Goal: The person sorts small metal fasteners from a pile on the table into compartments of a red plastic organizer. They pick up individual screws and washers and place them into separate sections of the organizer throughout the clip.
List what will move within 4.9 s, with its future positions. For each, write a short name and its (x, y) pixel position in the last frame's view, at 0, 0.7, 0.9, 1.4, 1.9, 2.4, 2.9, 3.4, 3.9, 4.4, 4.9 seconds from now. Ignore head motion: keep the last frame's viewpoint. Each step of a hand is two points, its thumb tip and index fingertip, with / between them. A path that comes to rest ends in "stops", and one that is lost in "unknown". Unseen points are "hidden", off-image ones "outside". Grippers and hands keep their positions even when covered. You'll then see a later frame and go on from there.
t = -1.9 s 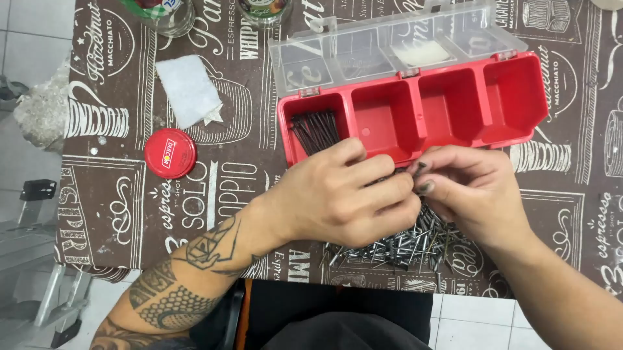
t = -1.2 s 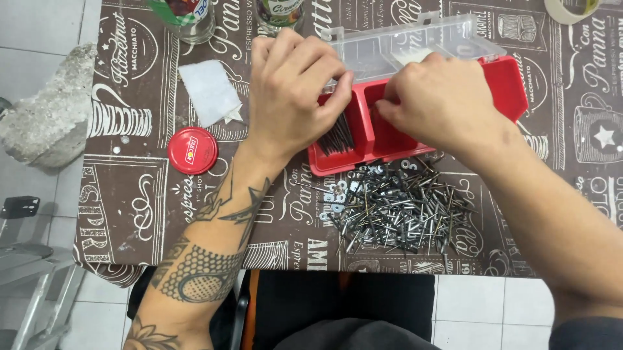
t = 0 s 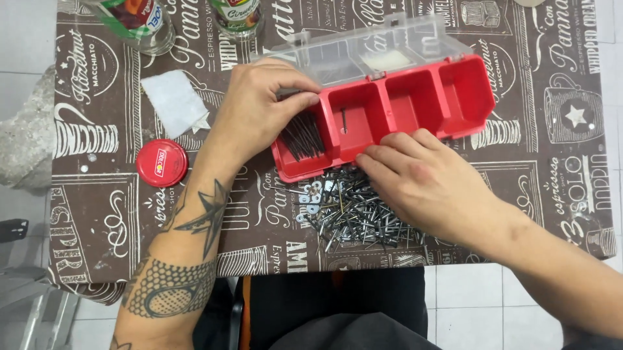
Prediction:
left hand: (321, 97)/(324, 91) (320, 100)/(321, 94) (321, 100)/(321, 95) (323, 99)/(321, 95) (323, 100)/(323, 96) (323, 100)/(323, 95) (327, 98)/(325, 93) (322, 94)/(321, 94) (324, 94)/(322, 96) (332, 95)/(333, 93) (372, 162)/(378, 154)
right hand: (379, 178)/(360, 158) (351, 193)/(338, 136) (345, 188)/(336, 135) (350, 195)/(332, 140) (341, 196)/(330, 131) (340, 199)/(334, 128) (363, 206)/(357, 193) (369, 214)/(356, 204) (383, 209)/(367, 218) (383, 211)/(376, 210) (388, 192)/(386, 195)

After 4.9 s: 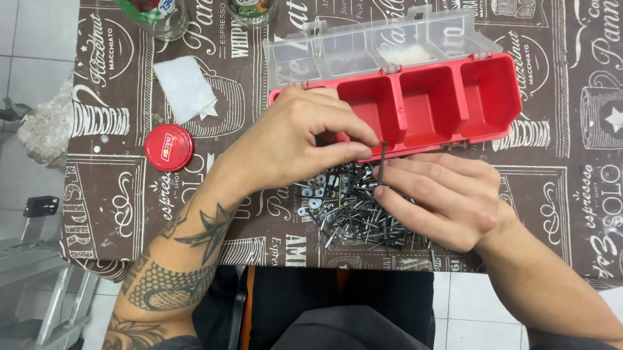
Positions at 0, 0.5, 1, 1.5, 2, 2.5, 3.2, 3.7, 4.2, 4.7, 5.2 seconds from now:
long dark nail: (382, 161) (380, 176) (301, 111) hidden hidden hidden hidden hidden hidden hidden hidden
short dark nail: hidden hidden hidden hidden hidden hidden hidden (379, 150) (363, 129) (366, 116) (370, 106)
left hand: (371, 155)/(378, 148) (381, 158)/(386, 155) (289, 90)/(294, 100) (289, 104)/(285, 119) (303, 88)/(298, 108) (335, 85)/(327, 91) (343, 96)/(333, 103) (375, 151)/(373, 147) (355, 116)/(358, 114) (361, 100)/(359, 101) (364, 168)/(371, 142)
right hand: (384, 189)/(383, 191) (383, 205)/(377, 204) (383, 181)/(389, 176) (381, 165)/(385, 153) (388, 158)/(393, 136) (386, 179)/(373, 169) (386, 159)/(387, 178) (389, 156)/(383, 156) (406, 132)/(397, 117) (426, 113)/(422, 91) (433, 109)/(427, 84)

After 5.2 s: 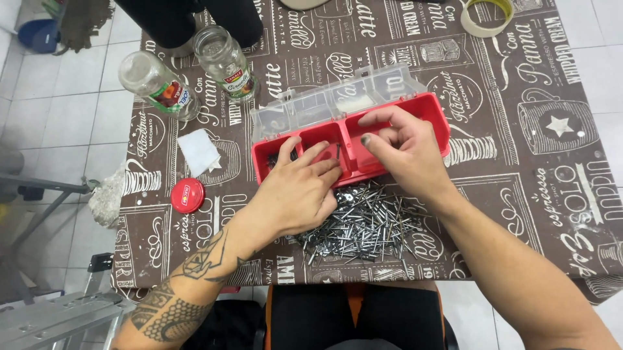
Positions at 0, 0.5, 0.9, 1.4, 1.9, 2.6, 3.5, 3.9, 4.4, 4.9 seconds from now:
dark screw: hidden hidden hidden hidden hidden (340, 186) (323, 169) (326, 151) stops
left hand: (329, 192)/(337, 172) (334, 182)/(340, 161) (298, 158)/(300, 157) (262, 135)/(268, 152) (271, 140)/(275, 157) (330, 186)/(331, 177) (318, 164)/(319, 158) (284, 128)/(282, 128) (286, 128)/(286, 127) (287, 126)/(288, 127)
right hand: (367, 141)/(358, 124) (363, 144)/(355, 130) (345, 169)/(358, 182) (354, 207)/(336, 198) (348, 212)/(361, 212) (343, 186)/(340, 188) (326, 174)/(324, 174) (330, 157)/(348, 152) (333, 169)/(325, 165) (319, 186)/(320, 166)

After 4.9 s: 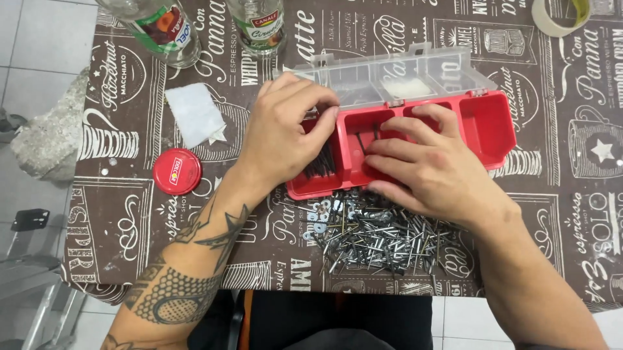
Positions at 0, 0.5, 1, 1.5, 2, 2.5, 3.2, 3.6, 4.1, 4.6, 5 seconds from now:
brass-colored nail: hidden hidden hidden hidden hidden hidden hidden hidden (361, 217) (388, 165) (384, 161)
left hand: (337, 108)/(337, 110) (337, 109)/(338, 110) (337, 108)/(337, 111) (337, 107)/(337, 112) (338, 108)/(337, 113) (339, 110)/(337, 114) (336, 109)/(332, 111) (338, 112)/(337, 114) (356, 130)/(356, 133) (374, 162)/(373, 162) (369, 198)/(383, 149)
right hand: (365, 190)/(364, 164) (363, 193)/(366, 161) (358, 201)/(363, 159) (357, 201)/(356, 164) (351, 201)/(358, 160) (371, 177)/(369, 160) (354, 226)/(356, 217) (375, 207)/(349, 213) (359, 215)/(357, 210) (386, 176)/(383, 164) (388, 168)/(395, 169)

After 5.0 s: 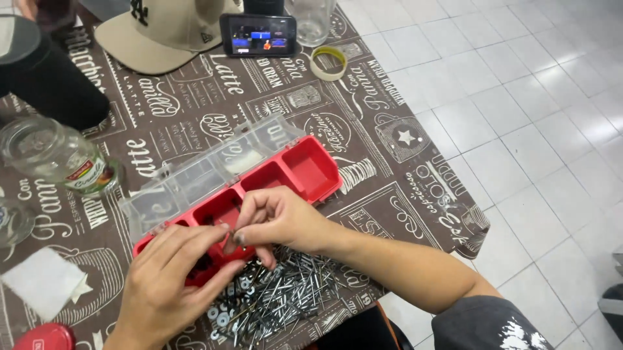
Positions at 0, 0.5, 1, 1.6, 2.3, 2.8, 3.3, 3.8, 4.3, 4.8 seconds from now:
brass-colored nail: (232, 234) (226, 237) (226, 242) (225, 254) (228, 240) (232, 226) (262, 180) (261, 196) (259, 205) (259, 205)
left hand: (241, 269)/(223, 227) (239, 262)/(218, 217) (236, 258)/(219, 217) (237, 272)/(221, 229) (228, 252)/(228, 245) (220, 246)/(214, 246) (201, 234)/(199, 241) (193, 227)/(191, 238) (197, 226)/(194, 235) (193, 222)/(190, 235)
right hand: (236, 239)/(242, 237) (234, 241)/(240, 237) (234, 236)/(235, 232) (232, 237)/(228, 231) (236, 237)/(227, 234) (240, 228)/(233, 220) (263, 185)/(256, 178) (267, 200)/(268, 195) (291, 219)/(263, 186) (280, 209)/(247, 173)

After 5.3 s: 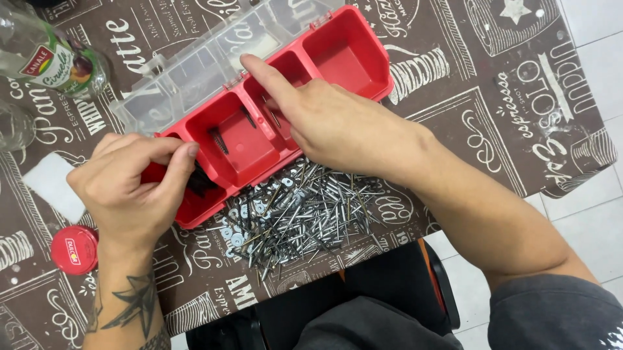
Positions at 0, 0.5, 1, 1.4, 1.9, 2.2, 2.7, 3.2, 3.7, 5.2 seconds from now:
left hand: (189, 136)/(186, 150) (192, 138)/(191, 152) (200, 143)/(197, 151) (207, 146)/(202, 148) (200, 145)/(196, 155) (206, 144)/(200, 155) (208, 148)/(204, 158) (207, 147)/(206, 159) (206, 151)/(203, 158) (201, 151)/(199, 161)
right hand: (286, 117)/(250, 59) (279, 126)/(242, 68) (346, 183)/(351, 170) (336, 172)/(358, 157) (308, 125)/(314, 139) (304, 104)/(326, 118) (294, 95)/(298, 96) (312, 124)/(297, 141) (288, 112)/(292, 131) (304, 116)/(287, 122)

